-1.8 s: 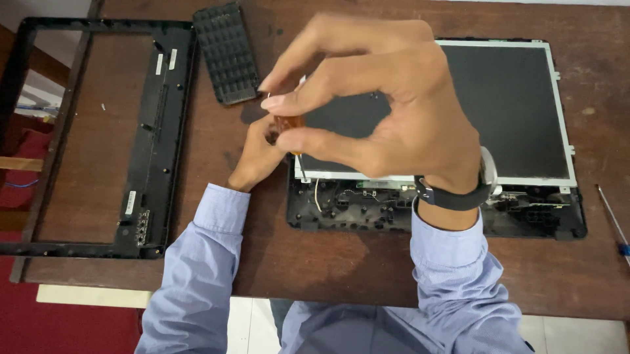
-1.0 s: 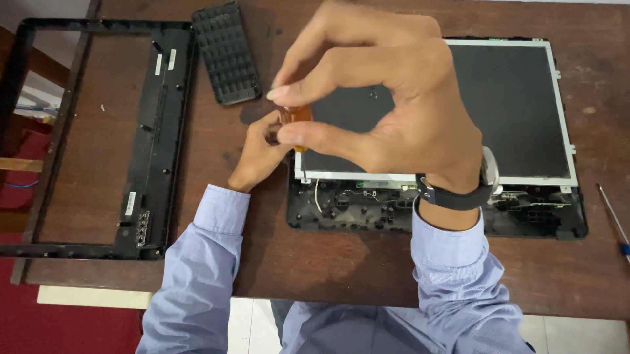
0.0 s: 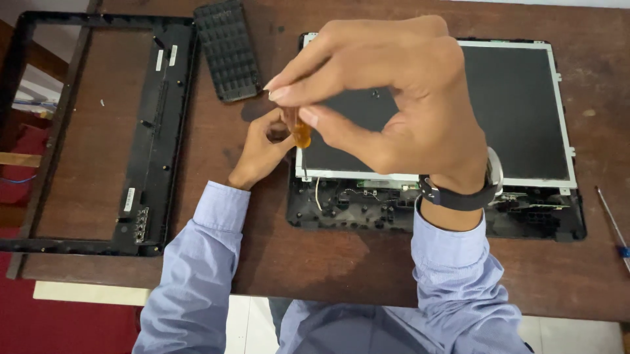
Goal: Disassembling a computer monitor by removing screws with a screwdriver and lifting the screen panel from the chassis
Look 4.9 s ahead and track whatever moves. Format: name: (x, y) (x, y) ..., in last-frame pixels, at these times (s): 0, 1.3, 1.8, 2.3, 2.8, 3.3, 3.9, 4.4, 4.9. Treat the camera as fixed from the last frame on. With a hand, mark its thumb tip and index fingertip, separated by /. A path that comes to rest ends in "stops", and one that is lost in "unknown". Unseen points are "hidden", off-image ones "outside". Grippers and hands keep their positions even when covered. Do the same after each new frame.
left hand: (306, 134)/(302, 122) (307, 131)/(294, 133) (306, 132)/(300, 120) (308, 133)/(295, 128) (304, 132)/(300, 122) (306, 131)/(302, 124) (306, 131)/(299, 120) (305, 133)/(296, 125) (306, 133)/(295, 127)
right hand: (287, 106)/(285, 104) (273, 109)/(284, 103) (281, 98)/(273, 89) (283, 91)/(279, 84) (267, 107)/(273, 92) (279, 92)/(276, 75) (277, 108)/(271, 81) (280, 101)/(280, 81) (289, 100)/(286, 90)

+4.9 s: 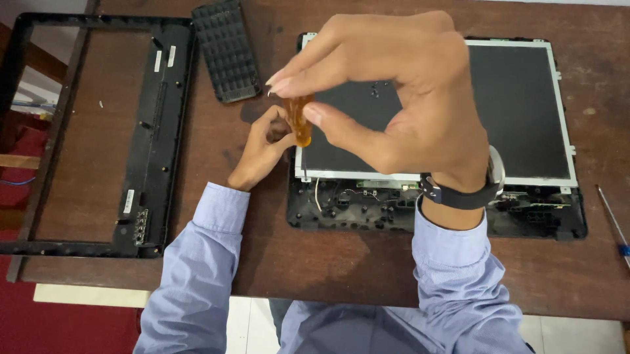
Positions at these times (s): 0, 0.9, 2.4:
left hand: (306, 135)/(295, 128) (304, 132)/(299, 119) (305, 187)/(305, 182)
right hand: (288, 103)/(285, 93) (275, 111)/(275, 91) (288, 92)/(284, 75)

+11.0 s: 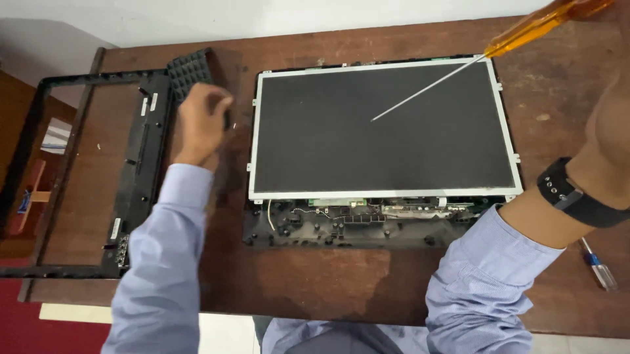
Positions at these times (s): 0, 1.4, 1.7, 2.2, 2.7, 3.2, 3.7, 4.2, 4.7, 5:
orange-handled screwdriver: (497, 49) (598, 134) (565, 141) (555, 114) stops
metal-framed LCD panel: (380, 128) (380, 128) (380, 128) (380, 128) (380, 128) (365, 133) (364, 131) (367, 111) (376, 98) (375, 93)
left hand: (232, 101)/(229, 100) (335, 197)/(344, 163) (353, 243)/(342, 224) (339, 245)/(339, 246) (343, 250)/(327, 247) (332, 204)/(332, 170) (321, 187)/(334, 170) (318, 145)/(330, 135) (332, 122)/(326, 111) (323, 105)/(324, 104)
right hand: (615, 345)/(602, 315) (596, 160)/(615, 167) (568, 174)/(586, 167) (511, 198)/(518, 181) (466, 207)/(466, 180) (458, 200)/(450, 181) (463, 191)/(457, 168) (611, 137)/(625, 116) (566, 135)/(554, 128) (589, 119)/(561, 123)

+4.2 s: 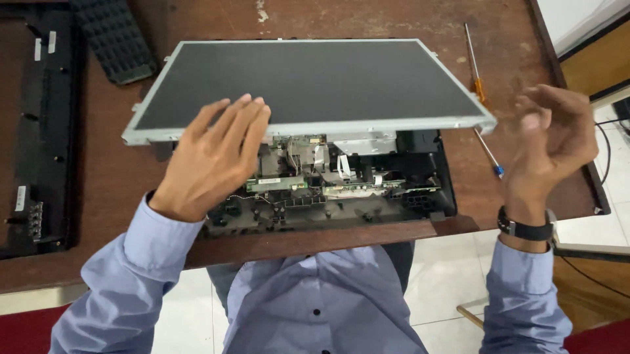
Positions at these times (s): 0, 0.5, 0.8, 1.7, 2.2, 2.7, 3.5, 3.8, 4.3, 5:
metal-framed LCD panel: (305, 84) (312, 69) (311, 63) (329, 58) (331, 59) (315, 60) (311, 70) (314, 69) (309, 75) (307, 59)
thin wires with white connector: hidden (426, 115) (433, 112) (447, 123) (442, 125) (409, 167) stops
left hand: (253, 122)/(266, 111) (266, 97)/(259, 83) (255, 76)/(256, 74) (231, 88)/(241, 66) (232, 83)/(245, 66) (238, 76)/(255, 72) (205, 115)/(153, 48) (137, 101)/(90, 46) (173, 90)/(175, 65) (117, 83)/(129, 48)
right hand: (526, 112)/(537, 93) (490, 110)/(481, 103) (510, 95)/(487, 99) (503, 87)/(497, 94) (495, 97)/(486, 107) (439, 121)/(448, 147) (444, 70)/(444, 56) (447, 69)/(442, 58) (448, 92)/(442, 64) (473, 73)/(479, 40)

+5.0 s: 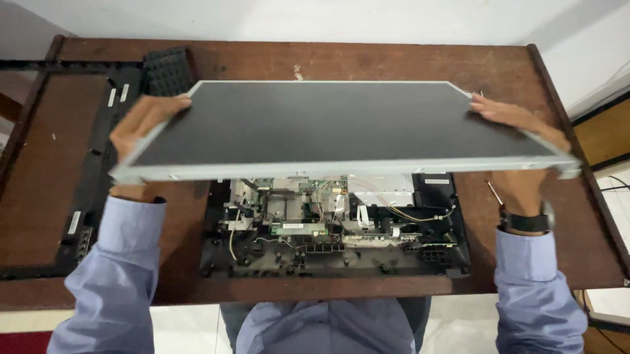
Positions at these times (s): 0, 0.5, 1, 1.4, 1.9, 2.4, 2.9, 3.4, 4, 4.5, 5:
metal-framed LCD panel: (333, 122) (341, 89) (337, 101) (335, 107) (333, 103) (326, 101) (332, 95) stops
beige display cable: hidden (257, 174) (257, 174) (257, 174) (257, 174) (257, 174) (257, 174) (262, 191) stops
left hand: (172, 133)/(185, 105) (199, 132)/(194, 117) (206, 143)/(199, 125) (169, 98)/(164, 66) (160, 71)/(167, 72) (162, 63)/(168, 64) (173, 51)/(175, 49) (172, 54)/(174, 52) (176, 54)/(175, 60) (174, 55)/(175, 64) (174, 56)/(177, 56)
right hand: (479, 142)/(484, 115) (499, 89)/(518, 83) (480, 94)/(498, 93) (482, 103)/(527, 80) (325, 178)/(322, 160) (299, 155)/(239, 165) (289, 152)/(238, 164) (294, 165)/(294, 167) (292, 160)/(302, 166) (297, 157)/(304, 165) (299, 154)/(305, 164)

